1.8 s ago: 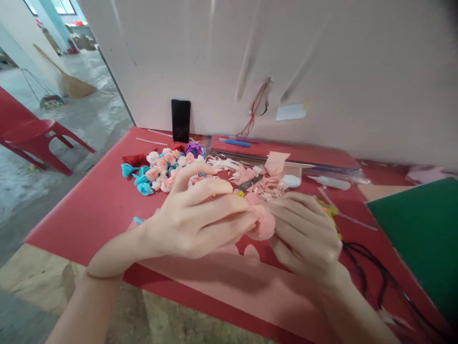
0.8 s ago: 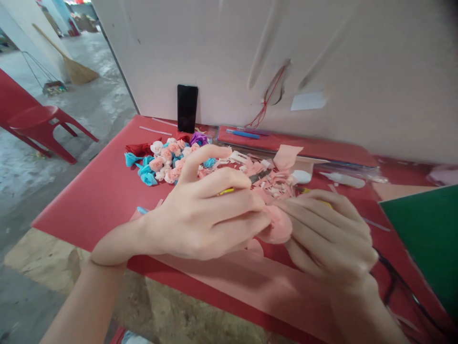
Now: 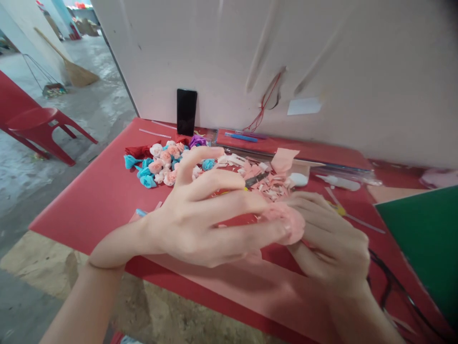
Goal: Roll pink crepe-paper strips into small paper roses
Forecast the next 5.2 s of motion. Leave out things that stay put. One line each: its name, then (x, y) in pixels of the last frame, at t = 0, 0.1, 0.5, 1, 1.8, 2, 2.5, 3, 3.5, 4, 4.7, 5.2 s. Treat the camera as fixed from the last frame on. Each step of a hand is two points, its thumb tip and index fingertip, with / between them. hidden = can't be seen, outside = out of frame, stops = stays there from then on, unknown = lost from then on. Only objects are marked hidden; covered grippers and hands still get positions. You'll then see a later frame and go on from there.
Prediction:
pink crepe-paper rose: (286, 225) (288, 226) (281, 233) (284, 216) (204, 216) (203, 218) (203, 218) (227, 210) (269, 192) (286, 185) (276, 192) (272, 193)
narrow pink crepe-paper strip: hidden hidden hidden hidden hidden (161, 210) (158, 213) (186, 216) (241, 186) (239, 166) (245, 190) (245, 189)
left hand: (257, 219)/(282, 226) (255, 218)/(277, 225) (226, 201)/(251, 215) (225, 186)/(232, 190) (156, 197)/(165, 198) (161, 199)/(166, 199) (164, 201)/(164, 205) (185, 205)/(182, 200) (241, 191)/(240, 169) (234, 173)/(233, 177) (249, 201)/(244, 194) (251, 202)/(241, 193)
right hand: (281, 217)/(278, 239) (281, 217)/(281, 242) (291, 214)/(267, 214) (278, 209)/(265, 219) (199, 226)/(197, 235) (198, 228)/(198, 236) (199, 229)/(198, 238) (210, 221)/(205, 223) (240, 209)/(240, 235) (258, 191)/(246, 213) (248, 202)/(248, 228) (248, 203)/(239, 225)

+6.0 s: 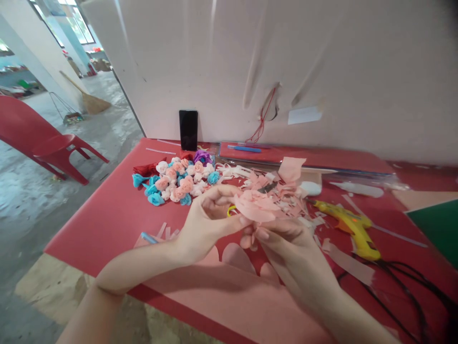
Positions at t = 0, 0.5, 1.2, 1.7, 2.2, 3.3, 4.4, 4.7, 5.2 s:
pink crepe-paper rose: (256, 206) (253, 204) (270, 197) (266, 199) (266, 202) (261, 206) (253, 206) (248, 208) (249, 210)
narrow pink crepe-paper strip: (238, 202) (246, 208) (259, 218) (253, 218) (253, 222) (298, 231) (294, 225) (295, 227) (300, 238)
left hand: (255, 218)/(240, 202) (253, 213)/(242, 199) (259, 216)/(256, 214) (259, 216)/(254, 212) (258, 216)/(254, 226) (258, 225)/(253, 209) (260, 229)/(260, 202) (259, 232)/(262, 199) (253, 231)/(260, 192)
right hand: (247, 227)/(250, 249) (252, 224)/(246, 231) (259, 218)/(254, 230) (258, 220)/(250, 231) (253, 219)/(251, 235) (255, 227)/(257, 253) (252, 231)/(247, 245) (249, 227)/(253, 247) (251, 226)/(253, 251)

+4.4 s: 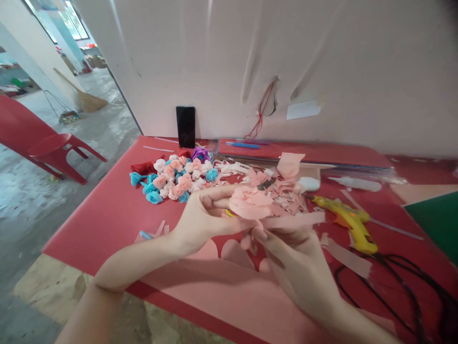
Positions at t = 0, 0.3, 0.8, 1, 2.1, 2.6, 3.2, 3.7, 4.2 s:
pink crepe-paper rose: (250, 203) (246, 204) (247, 206) (246, 208) (260, 223) (254, 219) (251, 213) (251, 213) (267, 231)
narrow pink crepe-paper strip: (292, 221) (293, 223) (298, 234) (297, 227) (317, 256) (318, 251) (290, 268) (289, 265) (306, 281)
left hand: (258, 225)/(258, 198) (257, 228)/(260, 194) (251, 228)/(258, 188) (250, 229)/(257, 185) (260, 233)/(258, 197) (255, 225)/(249, 187) (270, 232)/(250, 221) (262, 233)/(250, 217) (275, 241)/(251, 230)
right hand: (250, 227)/(245, 242) (247, 223)/(251, 243) (249, 222)/(251, 248) (258, 223)/(251, 228) (267, 235)/(260, 241) (268, 233)/(261, 236) (267, 245)/(256, 262) (274, 239)/(261, 252) unknown

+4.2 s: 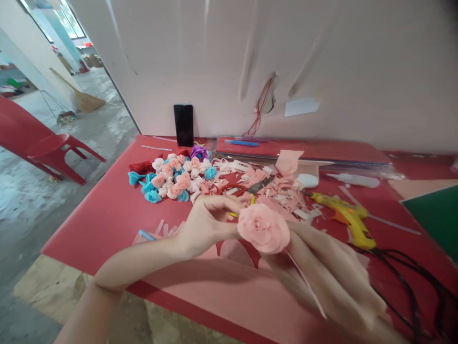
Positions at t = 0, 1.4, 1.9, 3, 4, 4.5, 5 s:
pink crepe-paper rose: (263, 228) (256, 199) (263, 202) (266, 204) (259, 198) (259, 207) (251, 190)
narrow pink crepe-paper strip: (303, 277) (293, 204) (297, 208) (296, 232) (286, 219) (282, 227) (277, 219)
left hand: (272, 238)/(248, 228) (266, 225)/(255, 212) (258, 217)/(257, 215) (257, 221)/(263, 224) (256, 215)/(259, 219) (252, 215)/(251, 230) (249, 206)/(246, 214)

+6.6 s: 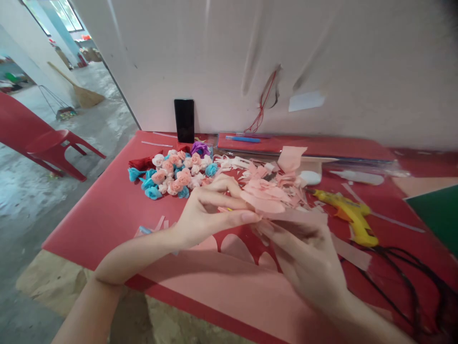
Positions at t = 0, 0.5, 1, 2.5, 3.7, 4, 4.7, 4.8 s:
pink crepe-paper rose: (266, 197) (273, 203) (277, 203) (263, 199) (258, 205) (259, 206) (257, 207) (255, 209)
narrow pink crepe-paper strip: (293, 217) (296, 229) (298, 231) (289, 216) (285, 222) (292, 229) (296, 232) (297, 232)
left hand: (263, 217)/(265, 220) (262, 227)/(265, 226) (260, 229)/(265, 233) (257, 220)/(257, 236) (263, 223)/(249, 234) (263, 224)/(257, 235) (261, 226)/(261, 228) (259, 227)/(260, 230)
right hand: (253, 216)/(249, 231) (256, 221)/(258, 242) (263, 232)/(272, 249) (256, 227)/(251, 258) (261, 226)/(261, 229) (272, 225)/(265, 232) (274, 229)/(269, 229) (276, 228)/(273, 232)

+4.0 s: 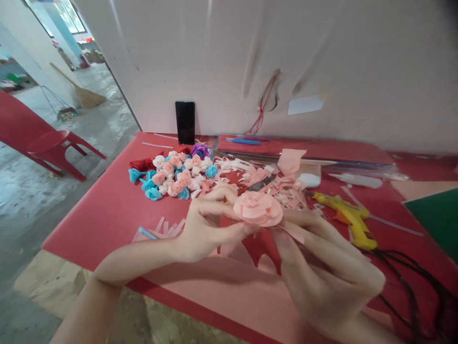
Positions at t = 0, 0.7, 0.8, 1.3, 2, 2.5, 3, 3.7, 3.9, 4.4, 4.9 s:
pink crepe-paper rose: (258, 208) (256, 209) (255, 211) (257, 215) (251, 210) (253, 215) (253, 204) (254, 198) (251, 198) (266, 189) (262, 195)
narrow pink crepe-paper strip: (291, 231) (295, 234) (296, 234) (297, 236) (280, 242) (270, 250) (273, 235) (280, 210) (278, 210) (270, 209) (264, 215)
left hand: (263, 226)/(257, 237) (261, 227)/(261, 230) (259, 229)/(259, 231) (257, 231)/(257, 235) (255, 224)/(253, 234) (257, 231)/(256, 236) (262, 221)/(255, 228) (260, 218)/(254, 216) (259, 219)/(252, 215) (255, 212)/(258, 208) (259, 215)/(260, 215)
right hand: (272, 227)/(265, 234) (274, 231)/(269, 231) (276, 230)/(272, 234) (278, 235)/(273, 233) (262, 226)/(261, 233) (265, 225)/(264, 234) (261, 220)/(261, 226) (256, 218)/(259, 232) (251, 220)/(253, 228) (259, 215)/(264, 225) (263, 223)/(266, 240)

